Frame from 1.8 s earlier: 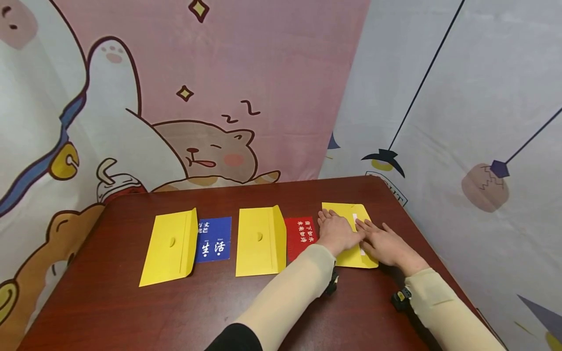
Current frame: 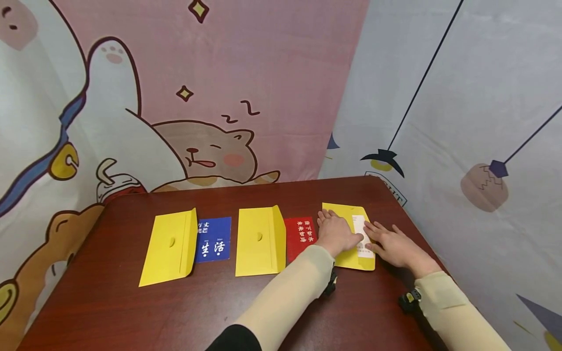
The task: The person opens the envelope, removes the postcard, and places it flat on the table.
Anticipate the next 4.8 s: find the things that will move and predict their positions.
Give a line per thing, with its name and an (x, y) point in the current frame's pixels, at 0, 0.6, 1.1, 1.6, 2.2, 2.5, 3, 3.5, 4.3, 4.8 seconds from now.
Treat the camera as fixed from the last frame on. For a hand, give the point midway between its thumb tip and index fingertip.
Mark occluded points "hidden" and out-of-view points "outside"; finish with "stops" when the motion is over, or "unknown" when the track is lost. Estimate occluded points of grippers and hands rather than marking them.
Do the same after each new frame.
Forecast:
white postcard with gold lettering: (363, 237) (364, 236) (364, 235) (364, 235) (365, 235) (365, 235) (368, 235) (373, 235) (382, 235) (389, 234)
right hand: (371, 238) (375, 238) (381, 223) (378, 229) (379, 231) (377, 231) (383, 232) (392, 231) (402, 231) (411, 230)

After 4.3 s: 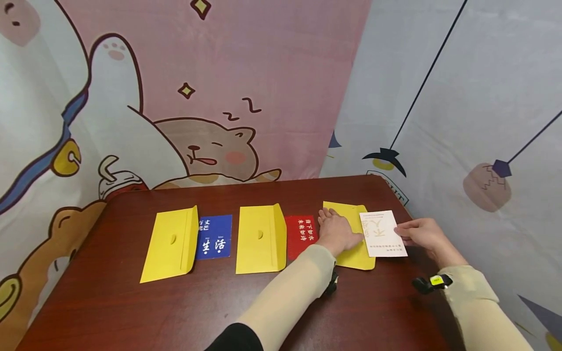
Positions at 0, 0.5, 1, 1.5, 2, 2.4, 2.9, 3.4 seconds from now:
white postcard with gold lettering: (383, 234) (390, 233) (398, 231) (393, 232) stops
right hand: (403, 231) (412, 230) (420, 228) (415, 230) (414, 231) (415, 232) (414, 233) (413, 226)

